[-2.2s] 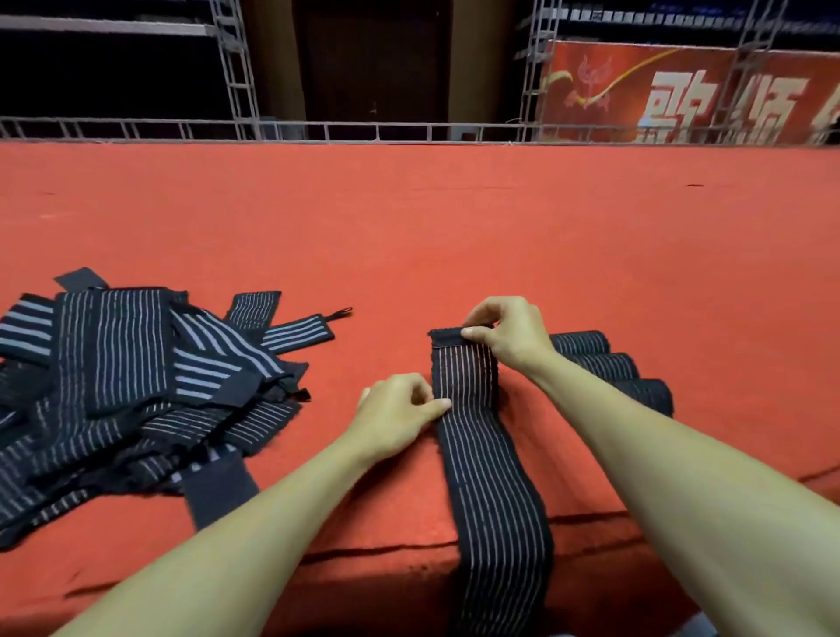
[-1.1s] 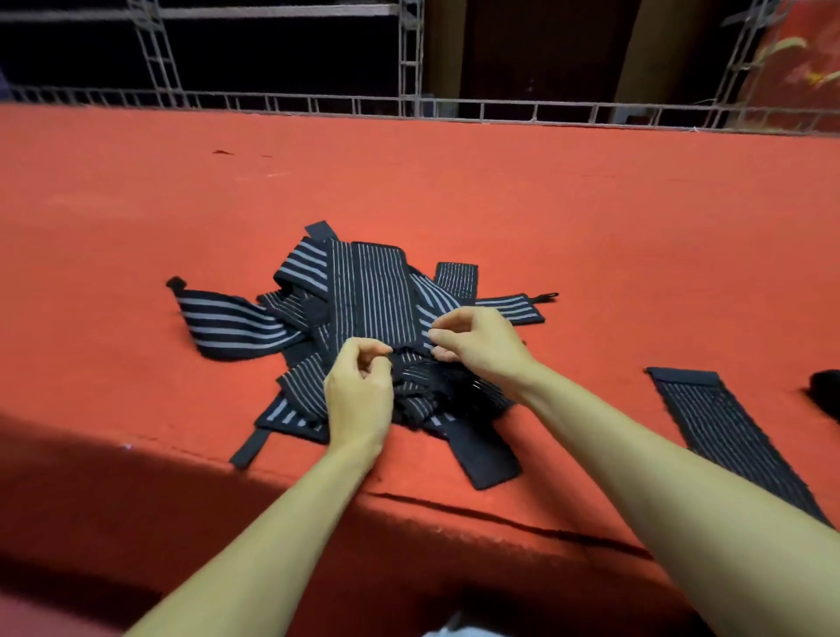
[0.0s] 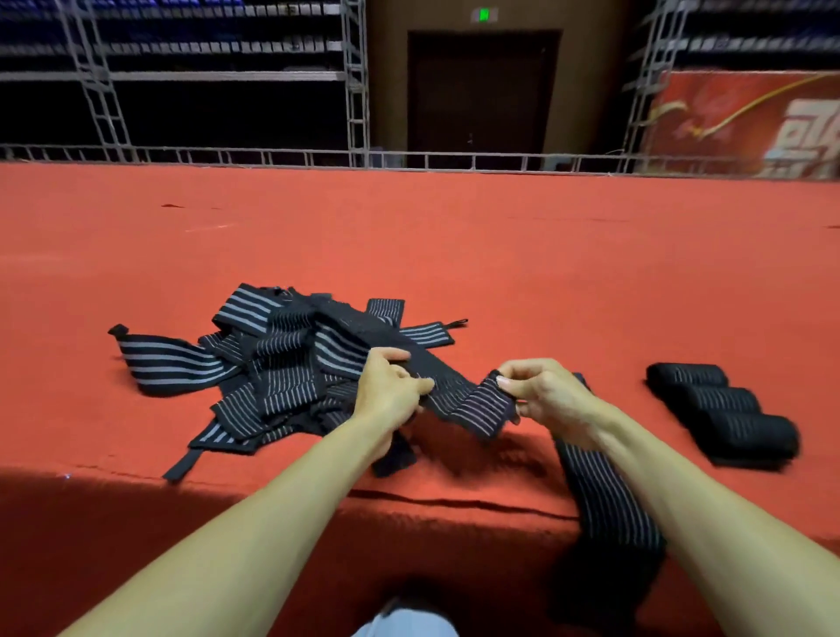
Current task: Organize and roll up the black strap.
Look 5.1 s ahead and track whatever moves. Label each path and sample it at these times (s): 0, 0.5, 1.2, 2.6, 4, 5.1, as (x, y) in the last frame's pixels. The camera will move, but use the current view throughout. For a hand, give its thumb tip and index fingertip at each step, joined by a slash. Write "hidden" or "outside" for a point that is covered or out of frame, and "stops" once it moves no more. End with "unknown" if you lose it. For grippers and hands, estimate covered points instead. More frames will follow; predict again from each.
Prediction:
black strap with thin white stripes: (407, 357) (420, 407) (421, 395) (465, 461) (519, 397) (518, 478)
left hand: (432, 385)/(409, 362) (390, 368)/(394, 376) (338, 361)/(336, 348) (373, 382)/(387, 353) (500, 344)/(516, 331) (508, 410)/(488, 423)
right hand: (495, 387)/(499, 396) (455, 364)/(446, 371) (400, 343)/(399, 333) (400, 358)/(406, 367) (518, 239)/(517, 249) (533, 358)/(539, 352)

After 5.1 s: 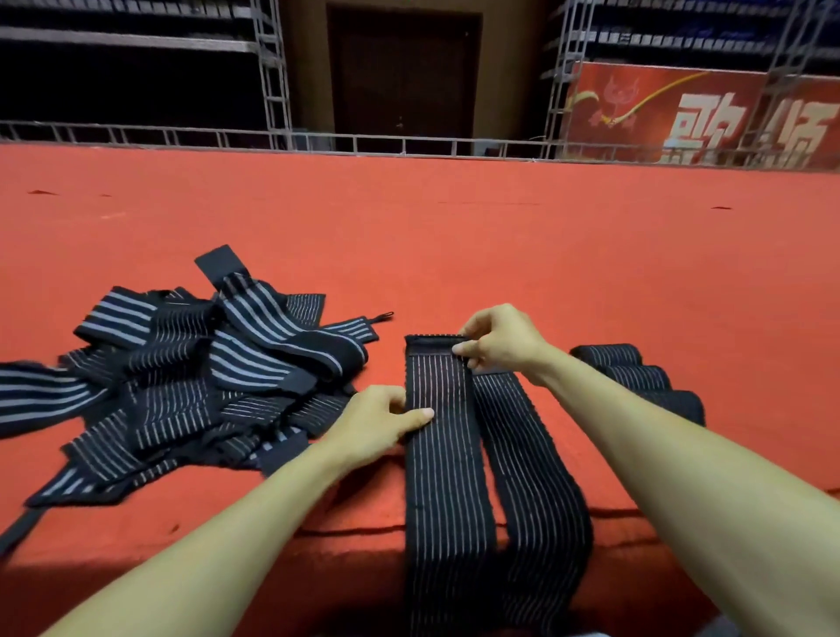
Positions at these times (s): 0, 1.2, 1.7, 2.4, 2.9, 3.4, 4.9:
black strap with thin white stripes: (535, 486) (535, 486) (536, 485) (487, 494) (447, 490) (444, 478) (446, 485)
black strap with thin white stripes: (448, 479) (433, 527) (433, 527) (433, 527) hidden hidden hidden
left hand: (431, 411)/(411, 426) (501, 403)/(488, 412) (504, 421)/(474, 376) (467, 438)/(475, 424) (408, 370)/(408, 368) (403, 359)/(403, 357) (428, 347)/(433, 355)
right hand: (455, 351)/(462, 344) (506, 362)/(507, 346) (533, 353)/(533, 349) (472, 313)/(472, 310) (449, 377)/(454, 372) (434, 360)/(436, 359) (446, 339)/(456, 346)

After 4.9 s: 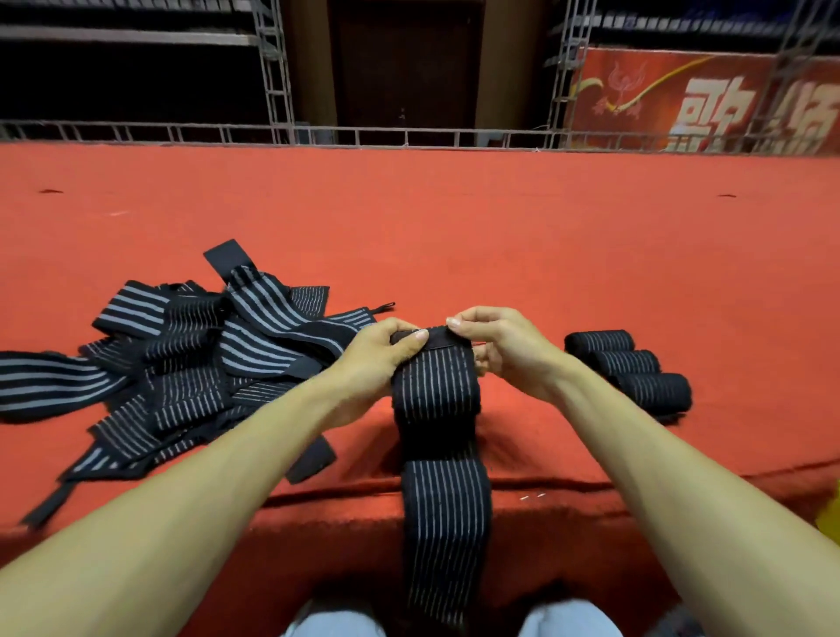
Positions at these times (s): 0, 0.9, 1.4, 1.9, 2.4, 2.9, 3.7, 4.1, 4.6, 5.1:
black strap with thin white stripes: (442, 460) (446, 476) (445, 480) (444, 480) (443, 470) (446, 470) (443, 472) (444, 468) (439, 462) (436, 463)
left hand: (425, 332)/(430, 340) (428, 379)/(439, 372) (425, 381)/(429, 374) (422, 377)/(430, 365) (420, 376)/(427, 366) (434, 379)/(433, 360) (422, 384)/(435, 366) (431, 373)/(431, 358) (409, 384)/(420, 364) (423, 378)/(415, 355)
right hand: (442, 325)/(452, 331) (441, 361)/(444, 380) (450, 375)/(455, 368) (451, 372)/(440, 370) (448, 377)/(444, 373) (451, 378)/(450, 370) (454, 374)/(450, 370) (453, 388)/(457, 366) (450, 359)/(437, 377) (438, 380)/(440, 358)

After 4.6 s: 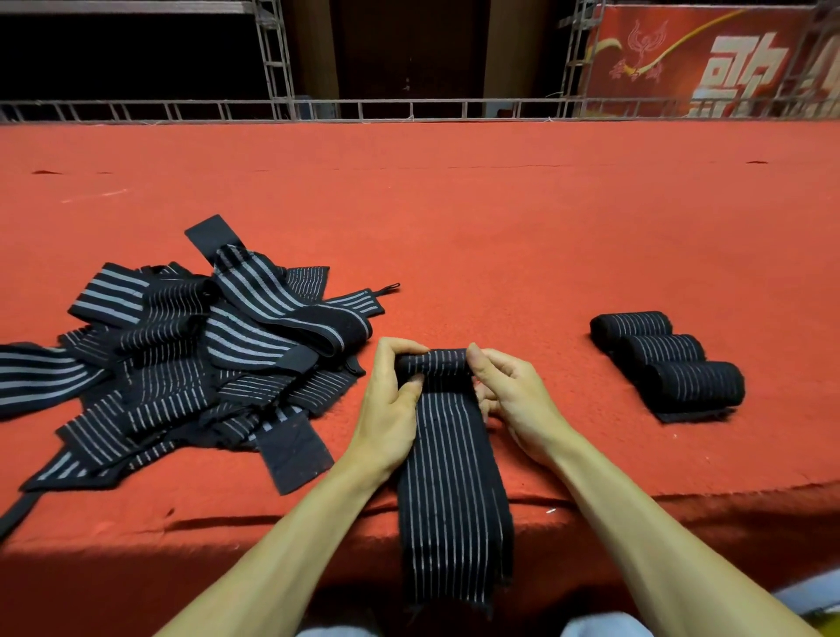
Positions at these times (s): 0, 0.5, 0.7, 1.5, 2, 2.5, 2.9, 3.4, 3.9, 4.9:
black strap with thin white stripes: (450, 466) (447, 468) (444, 469) (438, 460) (436, 456) (436, 424) (437, 417) (444, 401) (445, 385) (539, 395)
black strap with thin white stripes: (499, 506) (499, 502) (498, 500) (490, 480) (484, 465) (453, 376) (439, 377) (443, 374) (445, 381) (539, 395)
left hand: (414, 378)/(427, 356) (431, 371)/(421, 345) (430, 373)/(419, 345) (447, 359)/(432, 351) (428, 391)/(421, 375) (437, 359)/(427, 352) (437, 383)/(428, 359) (443, 385)/(432, 350) (440, 390)/(433, 355) (525, 419)/(524, 373)
right hand: (462, 350)/(447, 370) (448, 373)/(450, 348) (447, 382)/(451, 350) (444, 392)/(455, 363) (448, 347)/(429, 367) (444, 391)/(447, 355) (452, 353)/(436, 354) (451, 370)/(448, 354) (458, 374)/(453, 360) (567, 386)/(570, 370)

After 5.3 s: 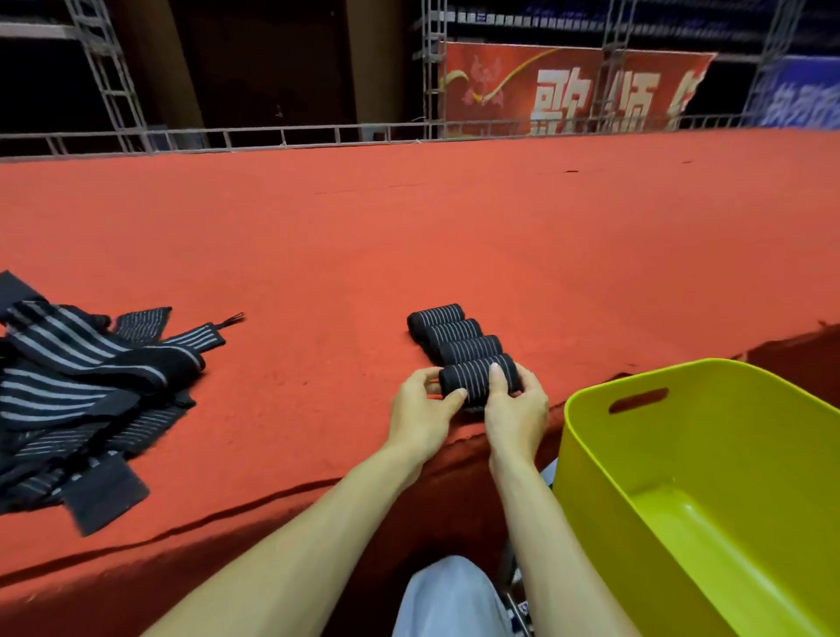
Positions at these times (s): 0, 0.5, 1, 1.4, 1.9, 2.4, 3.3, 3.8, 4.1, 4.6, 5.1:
black strap with wide grey stripes: (105, 357) (105, 357) (105, 357) (105, 357) (112, 358) (281, 335) (261, 411) (270, 426) (259, 421) (244, 395) (238, 321)
left hand: (460, 393)/(449, 371) (461, 380)/(443, 369) (197, 420)/(215, 394) (81, 441)/(91, 419) (97, 440)/(102, 415) (110, 442)/(119, 419) (142, 380)/(145, 367) (146, 385)/(137, 343) (152, 386)/(141, 352) (154, 372)/(167, 375) (242, 316)/(255, 294)
right hand: (494, 366)/(501, 360) (492, 377)/(528, 352) (298, 378)/(312, 341) (156, 397)/(182, 367) (150, 377)/(176, 359) (302, 318)/(300, 336) (272, 369)/(261, 340) (181, 362)/(209, 350) (203, 343)/(199, 347) (256, 295)/(257, 297) (246, 96)/(267, 112)

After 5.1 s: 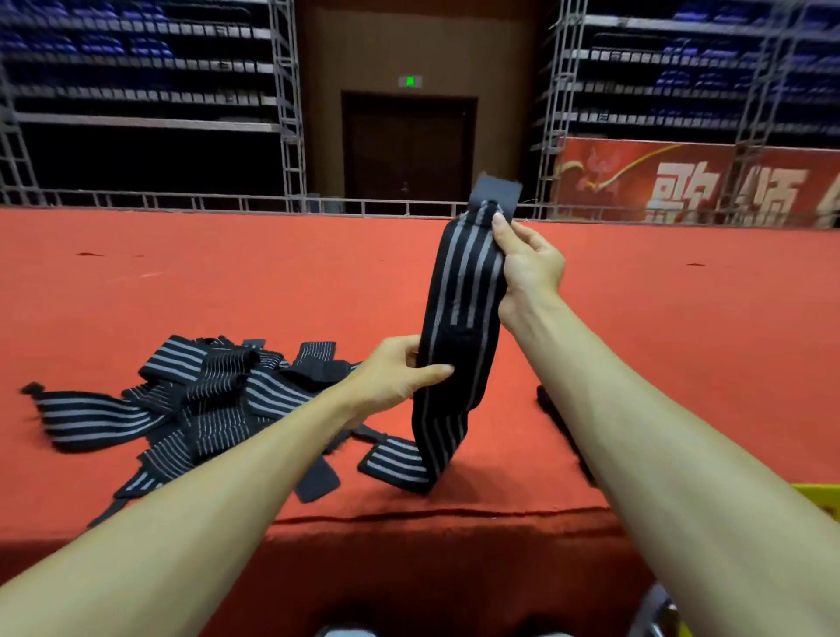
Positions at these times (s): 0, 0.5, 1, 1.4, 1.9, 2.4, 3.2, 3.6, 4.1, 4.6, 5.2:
black strap with wide grey stripes: (453, 368) (481, 383) (482, 426) (485, 436) (485, 446) (502, 467) (499, 480) stops
black strap with wide grey stripes: (273, 394) (273, 394) (273, 394) (273, 394) (273, 394) (273, 394) (273, 394) (277, 392) (355, 399) (439, 377) (454, 451)
left hand: (451, 364)/(460, 350) (488, 300)/(497, 294) (477, 387)/(485, 382) (472, 385)/(469, 386) (456, 429)/(457, 416) (492, 475)/(498, 486) (278, 420)/(288, 415) (268, 414)/(274, 394) (338, 418)/(321, 378) (443, 338)/(445, 338) (427, 328)/(440, 324)
right hand: (486, 219)/(492, 228) (499, 247)/(508, 232) (495, 316)/(496, 301) (484, 356)/(486, 342) (490, 396)/(490, 382) (501, 421)/(501, 406) (314, 402)/(323, 394) (319, 395)/(334, 397) (438, 346)/(435, 343) (490, 257)/(494, 250) (451, 330)/(455, 323)

